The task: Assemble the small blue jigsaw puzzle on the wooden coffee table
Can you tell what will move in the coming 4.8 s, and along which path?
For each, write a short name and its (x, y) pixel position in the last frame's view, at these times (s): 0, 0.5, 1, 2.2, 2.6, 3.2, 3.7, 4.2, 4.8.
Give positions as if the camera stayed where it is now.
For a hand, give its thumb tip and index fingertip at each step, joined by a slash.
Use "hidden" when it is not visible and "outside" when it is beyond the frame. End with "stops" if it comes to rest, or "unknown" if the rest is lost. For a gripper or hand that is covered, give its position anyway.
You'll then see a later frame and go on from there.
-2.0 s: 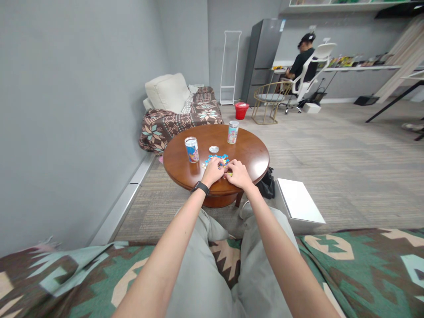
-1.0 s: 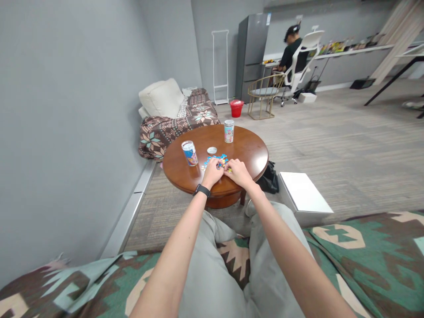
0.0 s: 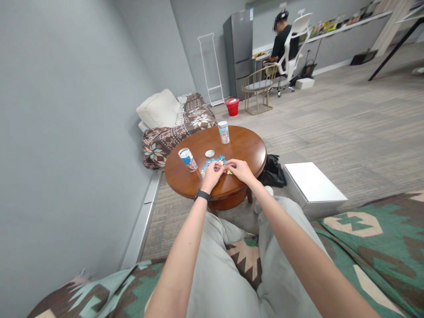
left hand: (224, 168)/(222, 167) (220, 171)/(222, 170) (230, 173)/(229, 173) (227, 173)/(225, 172) (223, 169)/(222, 170) (218, 169)/(220, 167) (225, 171)/(229, 171) (208, 169)/(207, 169) (209, 170)/(210, 163)
right hand: (228, 167)/(224, 167) (230, 171)/(228, 168) (234, 175)/(233, 172) (230, 171)/(226, 170) (229, 172)/(226, 170) (226, 172)/(223, 172) (228, 174)/(226, 176) (225, 174)/(220, 173) (226, 174)/(220, 168)

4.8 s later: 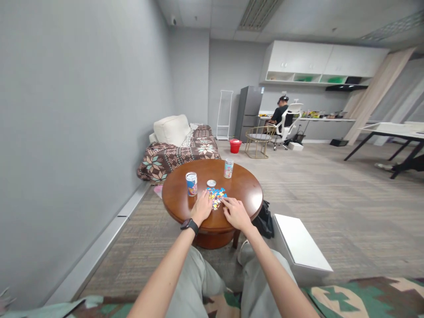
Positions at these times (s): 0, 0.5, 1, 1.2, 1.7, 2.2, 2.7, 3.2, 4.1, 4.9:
left hand: (209, 200)/(211, 193) (205, 200)/(210, 195) (206, 202)/(209, 198) (208, 203)/(210, 203) (222, 213)/(223, 200) (212, 203)/(211, 204) (221, 213)/(219, 199) (220, 201)/(213, 191) (222, 204)/(222, 197) (210, 197)/(210, 196)
right hand: (225, 208)/(220, 201) (224, 201)/(224, 201) (229, 196)/(227, 194) (231, 199)/(228, 195) (229, 203)/(225, 194) (234, 203)/(226, 203) (230, 203)/(225, 197) (230, 198)/(232, 191) (227, 193)/(222, 193) (223, 196)/(221, 196)

